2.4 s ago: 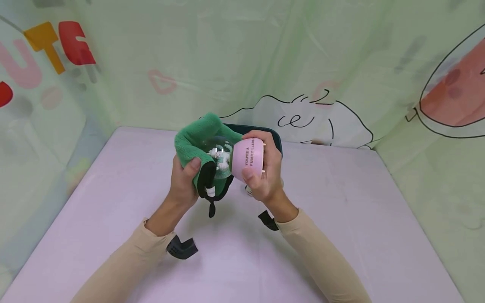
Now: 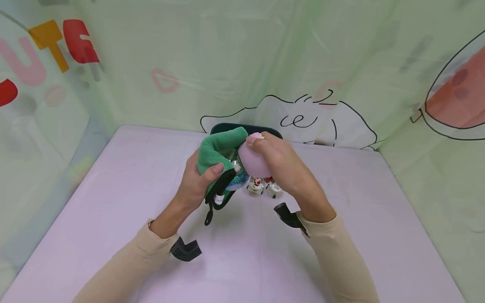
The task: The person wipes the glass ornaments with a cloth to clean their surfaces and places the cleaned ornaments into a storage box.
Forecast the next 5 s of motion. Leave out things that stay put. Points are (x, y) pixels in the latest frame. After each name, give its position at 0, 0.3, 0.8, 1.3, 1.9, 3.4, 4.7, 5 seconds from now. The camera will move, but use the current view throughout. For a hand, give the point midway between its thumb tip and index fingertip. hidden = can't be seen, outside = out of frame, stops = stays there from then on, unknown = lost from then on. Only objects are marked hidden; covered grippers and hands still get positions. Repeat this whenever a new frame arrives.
green cleaning cloth with black trim: (217, 157) (215, 157) (213, 154) (213, 152) (215, 151) (211, 154) (205, 146) (202, 146)
glass snow globe with pink base: (246, 162) (244, 165) (238, 166) (233, 171) (234, 176) (240, 160) (236, 163) (231, 168)
left hand: (236, 151) (234, 151) (231, 148) (231, 147) (234, 146) (235, 155) (216, 146) (215, 145)
right hand: (261, 144) (259, 145) (255, 152) (245, 166) (245, 177) (259, 152) (255, 162) (248, 173)

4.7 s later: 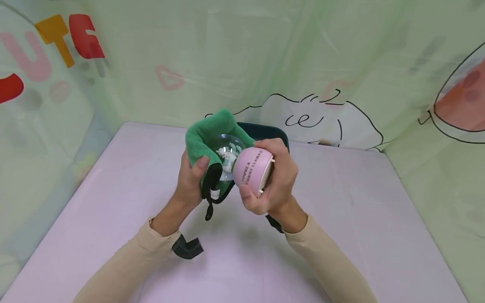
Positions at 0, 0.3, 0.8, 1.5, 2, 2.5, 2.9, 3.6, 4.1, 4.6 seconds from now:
green cleaning cloth with black trim: (211, 146) (208, 145) (202, 142) (207, 148) (213, 154) (218, 157) (215, 151) (211, 151) (211, 150) (217, 150)
glass snow globe with pink base: (242, 163) (238, 168) (229, 171) (235, 170) (242, 168) (250, 162) (252, 158) (245, 163) (242, 168) (243, 175)
left hand: (223, 145) (222, 145) (210, 146) (218, 145) (233, 152) (242, 160) (239, 156) (228, 148) (225, 145) (232, 144)
right hand: (262, 162) (255, 173) (241, 187) (248, 177) (254, 165) (268, 150) (273, 141) (267, 152) (260, 167) (252, 175)

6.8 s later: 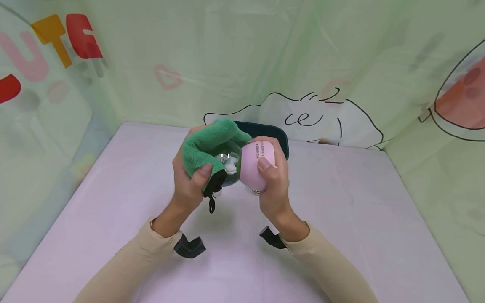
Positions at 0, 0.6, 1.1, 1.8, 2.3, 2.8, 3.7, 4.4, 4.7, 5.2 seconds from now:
green cleaning cloth with black trim: (208, 150) (208, 149) (210, 155) (207, 150) (205, 148) (209, 156) (206, 160) (208, 153) (207, 153) (210, 150)
glass snow globe with pink base: (243, 164) (238, 176) (243, 179) (235, 176) (235, 174) (243, 172) (242, 169) (237, 176) stops
right hand: (266, 152) (259, 182) (263, 188) (253, 190) (252, 186) (266, 167) (261, 148) (263, 166) (265, 182) (259, 195)

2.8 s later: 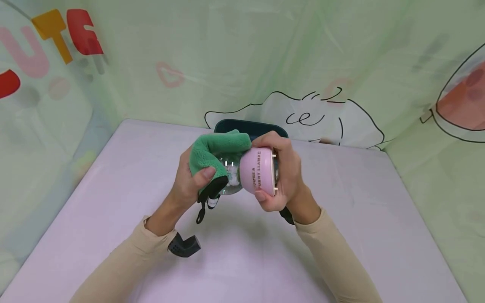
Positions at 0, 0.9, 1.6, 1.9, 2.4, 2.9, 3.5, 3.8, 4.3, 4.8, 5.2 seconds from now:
green cleaning cloth with black trim: (211, 155) (209, 159) (211, 152) (209, 152) (212, 149) (211, 149) (207, 144) (206, 145) (205, 143) (210, 142) (211, 147)
glass snow globe with pink base: (246, 172) (244, 169) (239, 175) (240, 179) (240, 178) (243, 174) (243, 160) (243, 155) (236, 152) (240, 157) (243, 157)
left hand: (230, 153) (229, 155) (227, 150) (222, 153) (223, 150) (225, 149) (221, 143) (221, 137) (219, 131) (224, 135) (228, 140)
right hand: (269, 167) (264, 147) (266, 166) (267, 182) (261, 195) (265, 186) (270, 151) (267, 136) (254, 151) (256, 152) (261, 151)

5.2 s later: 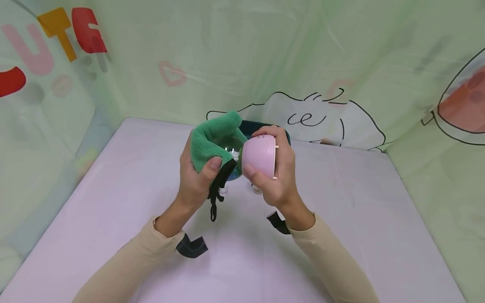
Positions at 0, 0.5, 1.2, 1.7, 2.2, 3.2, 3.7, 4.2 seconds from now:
green cleaning cloth with black trim: (214, 146) (217, 152) (223, 144) (229, 140) (229, 143) (222, 142) (222, 149) hidden
glass snow globe with pink base: (246, 157) (253, 151) (259, 152) (256, 155) (251, 168) (259, 154) (262, 154) hidden
left hand: (231, 140) (239, 147) (239, 137) (244, 127) (244, 130) (239, 137) (244, 149) unknown
right hand: (264, 151) (268, 142) (276, 142) (271, 149) (263, 170) (278, 156) (284, 142) unknown

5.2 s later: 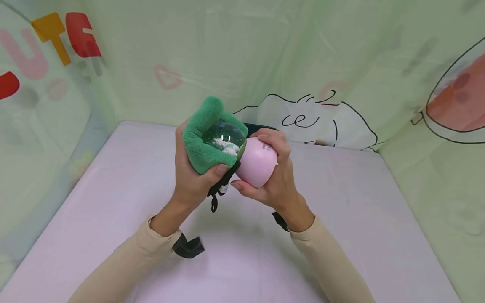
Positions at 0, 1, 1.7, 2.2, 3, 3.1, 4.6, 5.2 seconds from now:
green cleaning cloth with black trim: (206, 141) (206, 141) (205, 142) (205, 145) (191, 139) (193, 143) (196, 161) (191, 165)
glass snow globe with pink base: (242, 153) (235, 152) (234, 154) (240, 158) (249, 139) (258, 143) (260, 137) (249, 132)
left hand: (225, 138) (226, 139) (223, 143) (222, 145) (192, 128) (191, 129) (200, 146) (195, 151)
right hand: (260, 160) (248, 160) (245, 162) (249, 159) (260, 133) (261, 137) (268, 120) (260, 121)

